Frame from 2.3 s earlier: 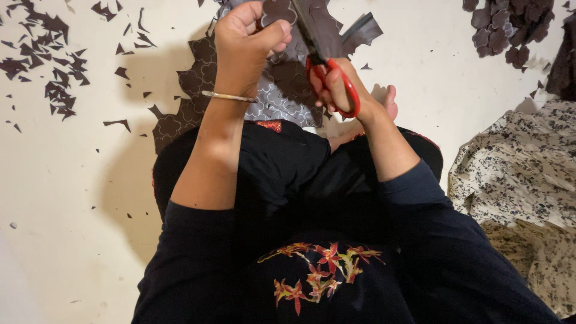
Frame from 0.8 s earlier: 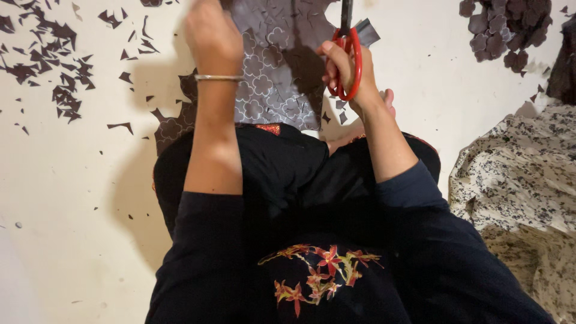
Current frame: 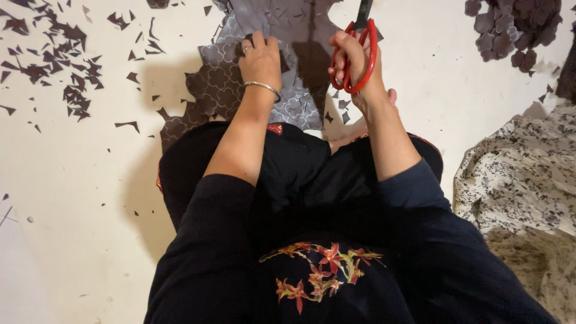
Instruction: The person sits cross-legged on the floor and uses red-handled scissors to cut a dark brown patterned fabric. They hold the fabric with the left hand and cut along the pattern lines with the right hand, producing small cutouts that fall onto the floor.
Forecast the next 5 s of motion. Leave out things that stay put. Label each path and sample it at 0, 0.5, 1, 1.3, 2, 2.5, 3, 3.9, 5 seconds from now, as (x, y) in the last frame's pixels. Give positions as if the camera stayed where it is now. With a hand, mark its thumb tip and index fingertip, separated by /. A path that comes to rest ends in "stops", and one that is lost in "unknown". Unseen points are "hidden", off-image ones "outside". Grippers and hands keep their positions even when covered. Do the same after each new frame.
red-handled scissors: (359, 34) (348, 33) (384, 14) (423, 10) (398, 18) (307, 69) (314, 62) (319, 58) (331, 57)
brown flower-patterned fabric sheet: (232, 79) (291, 71) (317, 45) (337, 38) outside (248, 1) (260, 10) (262, 7) (267, 12)
left hand: (271, 60)/(273, 40) (305, 40)/(295, 35) (307, 39)/(282, 11) (300, 56)/(294, 54) (269, 7)/(270, 13) (271, 9)/(258, 19) (293, 15)/(291, 5) (296, 12)/(299, 5) (292, 17)/outside
right hand: (340, 32)/(334, 43) (320, 46)/(324, 48) (353, 30)/(357, 28) (396, 8)/(398, 10) (387, 13)/(371, 15) (307, 89)/(297, 77) (323, 86)/(298, 74) (337, 79)/(312, 78) (348, 76)/(328, 80)

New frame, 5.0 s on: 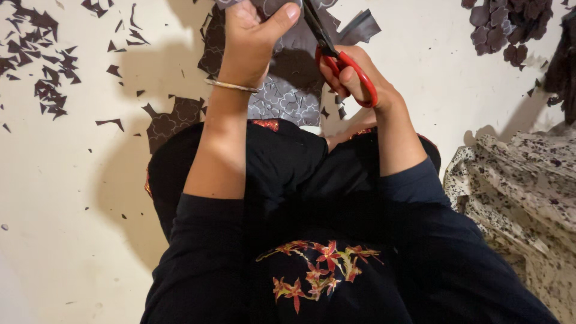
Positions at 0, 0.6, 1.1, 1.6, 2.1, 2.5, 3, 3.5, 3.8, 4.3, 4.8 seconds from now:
red-handled scissors: (332, 54) (334, 54) (335, 54) (332, 52) (356, 42) (368, 31) (345, 35) (362, 23) (372, 44) (407, 133) (426, 191)
brown flower-patterned fabric sheet: (268, 5) (267, 2) (265, 0) outside outside (311, 15) (266, 5) (303, 7) (304, 16) (327, 105) (348, 173)
left hand: (291, 10)/outside (287, 11)/outside (281, 10)/outside outside outside (303, 20)/(304, 14) (285, 8)/outside (302, 39)/(307, 23) (312, 63)/(313, 52) (358, 181)/(359, 155) (358, 209)/(358, 194)
right hand: (353, 76)/(327, 76) (347, 77)/(342, 80) (339, 70)/(344, 79) (342, 74)/(325, 77) (375, 65)/(332, 67) (336, 43)/(336, 44) (336, 52)/(329, 48) (345, 32)/(334, 35) (342, 53)/(346, 48) (363, 141)/(368, 136) (375, 203)/(376, 191)

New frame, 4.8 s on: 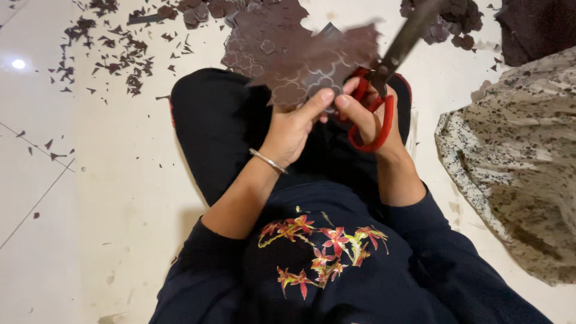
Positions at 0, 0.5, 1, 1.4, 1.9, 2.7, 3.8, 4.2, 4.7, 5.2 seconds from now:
red-handled scissors: (380, 77) (317, 81) (289, 43) (290, 40) (288, 45) (286, 43) (290, 40) (291, 39) (292, 40) (304, 49)
brown flower-patterned fabric sheet: (311, 65) (240, 6) outside outside (246, 13) (250, 13) (242, 19) (245, 18) (243, 15) (257, 19)
left hand: (324, 93)/(323, 85) (264, 40)/(262, 31) (260, 25)/(253, 17) (266, 27)/(259, 17) (267, 34)/(258, 26) (266, 38)/(262, 43) (266, 35)/(258, 42) (265, 34)/(255, 33) (262, 32)/(257, 39) (263, 39)/(264, 41)
right hand: (342, 98)/(345, 95) (314, 94)/(308, 96) (282, 50)/(285, 59) (285, 46)/(286, 59) (282, 50)/(291, 62) (290, 35)/(286, 72) (294, 32)/(288, 67) (294, 34)/(300, 65) (296, 37)/(305, 66) (307, 47)/(321, 71)

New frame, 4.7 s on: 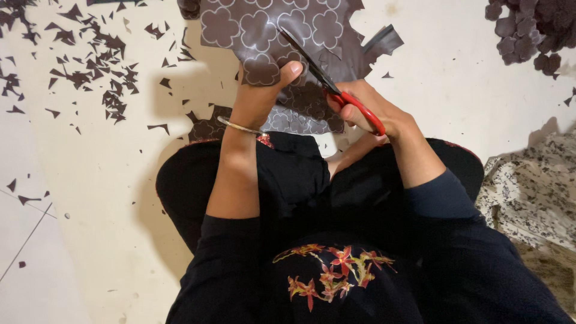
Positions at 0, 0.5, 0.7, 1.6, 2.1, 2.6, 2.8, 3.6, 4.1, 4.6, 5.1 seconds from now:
red-handled scissors: (338, 93) (350, 95) (352, 99) (344, 99) (342, 99) (328, 88) (331, 93) (372, 47) (346, 94) (353, 97) (347, 98)
brown flower-patterned fabric sheet: (270, 25) (288, 34) (295, 39) (304, 40) (306, 39) (304, 24) (312, 43) (305, 55) (283, 26) stops
small brown flower cutout: hidden hidden hidden hidden hidden (284, 49) (270, 47) hidden hidden hidden hidden
left hand: (297, 68)/(288, 68) (299, 77)/(298, 74) (298, 87)/(299, 81) (297, 79)/(290, 67) (292, 77)/(283, 62) (278, 45)/(256, 36) (265, 42)/(252, 42) (292, 77)/(290, 62) (283, 60)/(283, 30) (279, 63)/(277, 22) (284, 62)/(280, 20)
right hand: (351, 115)/(345, 113) (360, 115)/(363, 114) (365, 119)/(368, 117) (358, 112)/(352, 123) (356, 112)/(357, 120) (338, 95)/(332, 115) (342, 97)/(330, 121) (402, 36)/(347, 72) (350, 86)/(346, 122) (361, 89)/(355, 127) (356, 90)/(347, 126)

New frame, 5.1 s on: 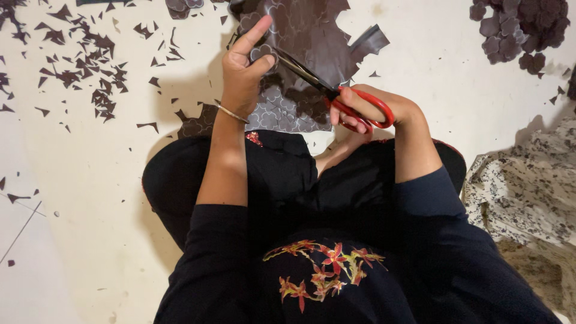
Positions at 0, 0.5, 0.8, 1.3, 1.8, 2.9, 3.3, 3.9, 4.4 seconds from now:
red-handled scissors: (335, 96) (325, 94) (322, 94) (321, 95) (324, 95) (336, 97) (342, 68) (343, 57) (312, 81)
brown flower-patterned fabric sheet: (275, 27) (277, 24) (278, 24) (280, 26) (281, 28) (294, 36) (281, 32) (248, 34) (248, 34)
small brown flower cutout: hidden (265, 61) (268, 61) (268, 61) (267, 64) (268, 77) (270, 56) (306, 73) (277, 52)
left hand: (273, 61)/(269, 19) (275, 62)/(259, 6) (278, 64)/(261, 4) (279, 65)/(261, 3) (280, 69)/(263, 6) (281, 83)/(277, 19) (278, 54)/(254, 2) (307, 74)/(310, 64) (279, 50)/(277, 46)
right hand: (343, 88)/(336, 124) (334, 94)/(325, 119) (333, 99)/(323, 117) (336, 105)/(334, 118) (340, 105)/(340, 118) (347, 106)/(353, 123) (351, 69)/(334, 101) (319, 71)/(322, 73) (306, 89)/(309, 96)

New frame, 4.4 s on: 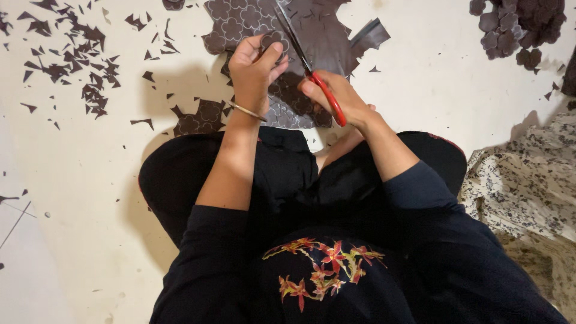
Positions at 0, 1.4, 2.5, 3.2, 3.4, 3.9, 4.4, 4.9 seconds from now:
red-handled scissors: (311, 76) (313, 78) (325, 70) (321, 79) (322, 80) (328, 69) (328, 64) (326, 63)
brown flower-patterned fabric sheet: (245, 23) (245, 23) (245, 23) (245, 23) (245, 23) (245, 23) (246, 28) (275, 32)
small brown flower cutout: (275, 46) (276, 44) (273, 49) (277, 59) (277, 60) (267, 67) hidden hidden
left hand: (276, 44)/(275, 39) (283, 47)/(279, 31) (281, 49)/(280, 42) (287, 56)/(285, 58) (287, 58)/(285, 60) (270, 67)/(270, 59) (236, 42)/(188, 17) (240, 39)/(239, 37)
right hand: (304, 84)/(306, 92) (320, 84)/(322, 103) (325, 79)/(322, 92) (318, 96)/(321, 97) (319, 93)/(326, 101) (317, 79)/(334, 94) (315, 78)/(343, 89) (313, 74)/(336, 88)

